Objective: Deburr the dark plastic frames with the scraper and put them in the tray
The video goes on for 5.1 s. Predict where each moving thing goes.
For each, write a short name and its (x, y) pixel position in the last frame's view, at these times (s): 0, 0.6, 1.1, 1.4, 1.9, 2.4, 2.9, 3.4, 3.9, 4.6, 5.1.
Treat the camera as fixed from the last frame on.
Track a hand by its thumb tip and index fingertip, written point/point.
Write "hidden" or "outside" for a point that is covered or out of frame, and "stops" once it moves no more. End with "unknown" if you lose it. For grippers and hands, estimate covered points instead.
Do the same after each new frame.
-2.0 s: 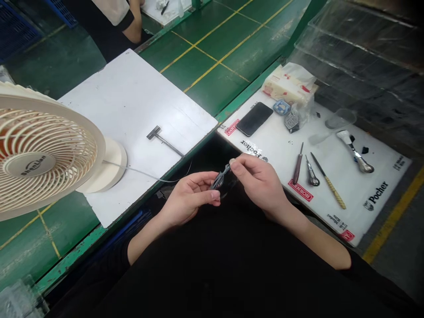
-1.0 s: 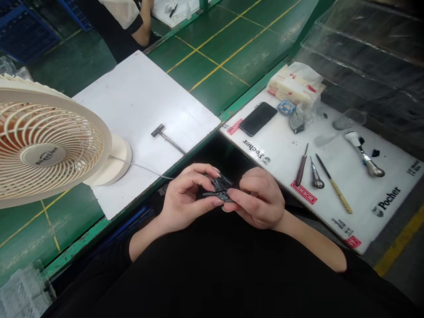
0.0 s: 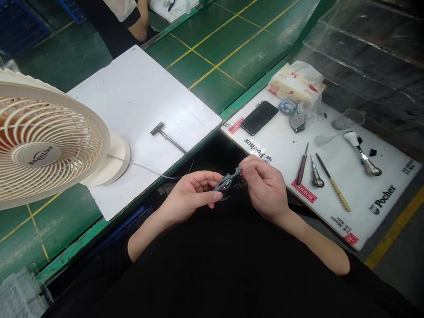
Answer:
dark plastic frame: (229, 181) (223, 186) (228, 186) (226, 188) (226, 184) (231, 183) (228, 184) (226, 175) (218, 167) (204, 166) (187, 171)
red-handled scraper: (303, 165) (303, 165) (303, 165) (303, 165) (303, 165) (303, 165) (303, 165) (303, 165) (305, 161) (261, 154) (225, 178)
left hand: (226, 197)/(225, 180) (222, 180)/(216, 176) (224, 185)/(217, 178) (222, 182)/(225, 183) (222, 180)/(218, 170) (226, 185)/(225, 178) (227, 194)/(227, 180) (228, 185)/(229, 166) (219, 179)/(220, 156) (208, 176)/(206, 149) (203, 189)/(185, 147)
right hand: (243, 166)/(239, 179) (236, 177)/(233, 187) (240, 175)/(236, 185) (242, 173)/(238, 184) (237, 179)/(236, 187) (240, 174)/(238, 183) (238, 173)/(236, 182) (233, 160)/(230, 175) (298, 162)/(302, 161) (262, 174)/(256, 162) (236, 191)/(223, 180)

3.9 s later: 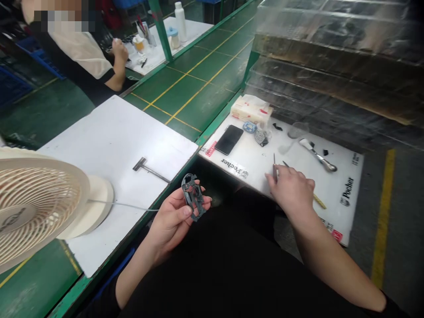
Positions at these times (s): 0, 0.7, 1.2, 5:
dark plastic frame: (193, 196) (180, 198) (162, 208) (155, 218)
red-handled scraper: (275, 171) (227, 178) (194, 208) (200, 217)
left hand: (193, 209)/(196, 184) (182, 208)/(181, 181) (177, 223)/(158, 185) (176, 239)/(148, 197)
right hand: (270, 173)/(274, 171) (233, 194)/(227, 183) (211, 217)/(195, 210) (222, 222)/(198, 212)

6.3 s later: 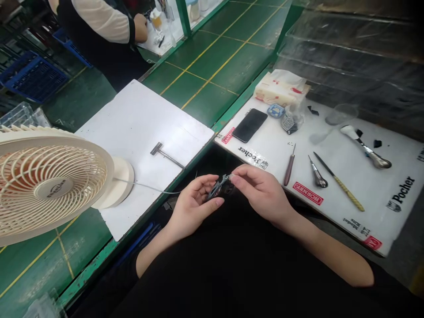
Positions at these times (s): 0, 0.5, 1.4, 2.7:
right hand: (227, 175)/(228, 182) (233, 175)/(234, 181) (235, 176)/(237, 185) (227, 179)/(226, 180)

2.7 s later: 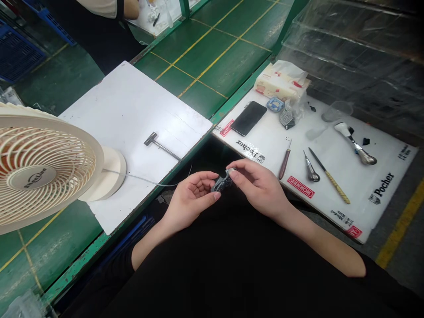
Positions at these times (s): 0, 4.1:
dark plastic frame: (222, 181) (213, 169)
left hand: (223, 197)/(219, 179) (213, 164)/(217, 160)
right hand: (227, 171)/(226, 173) (211, 178)/(208, 167)

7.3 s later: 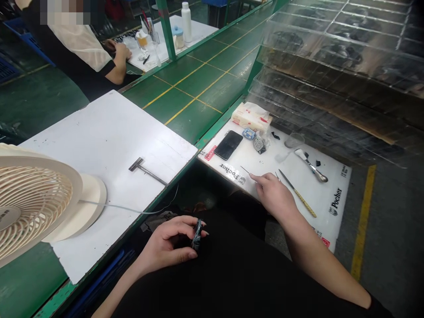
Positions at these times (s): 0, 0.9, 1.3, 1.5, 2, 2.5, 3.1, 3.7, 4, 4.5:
dark plastic frame: (197, 235) (194, 231) (175, 218) (174, 215) (176, 214) (176, 209) (177, 222) (176, 230) (179, 223) (179, 223)
red-handled scraper: (252, 176) (256, 178) (257, 179) (258, 180) (256, 179) (258, 179) (203, 229) (189, 236) (192, 231) (192, 230)
left hand: (196, 255)/(196, 243) (192, 248)/(196, 232) (173, 224)/(177, 211) (172, 219)/(175, 208) (172, 218)/(176, 209) (172, 214)/(175, 205) (170, 232)/(176, 220) (164, 240)/(180, 225) (173, 229)/(179, 221) (173, 232)/(180, 220)
right hand: (257, 183)/(249, 176) (260, 181)/(252, 176) (261, 181)/(253, 177) (261, 182)/(252, 177) (260, 181)/(252, 177) (263, 182)/(255, 177) (216, 222)/(205, 215) (209, 225)/(198, 224) (212, 223)/(200, 223) (213, 224)/(202, 223)

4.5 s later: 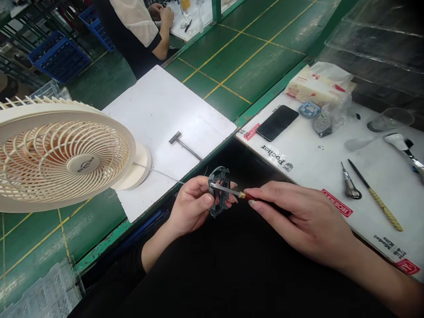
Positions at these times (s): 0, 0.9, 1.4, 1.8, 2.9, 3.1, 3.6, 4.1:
dark plastic frame: (220, 191) (223, 196) (219, 192) (215, 188) (222, 200) (220, 198) (218, 194) (225, 210)
red-handled scraper: (243, 195) (248, 195) (245, 196) (241, 196) (247, 206) (245, 207) (243, 208) (254, 210)
left hand: (215, 197)/(220, 188) (218, 204)/(229, 185) (218, 204)/(228, 193) (213, 203)/(221, 180) (212, 211)/(230, 188) (211, 212)/(224, 179) (212, 213)/(218, 176) (218, 217)/(238, 201)
right hand: (256, 200)/(242, 196) (258, 198)/(248, 194) (253, 196)/(247, 191) (250, 200)/(241, 195) (257, 212)/(243, 209) (254, 212)/(241, 211) (250, 212)/(237, 213) (266, 214)/(248, 212)

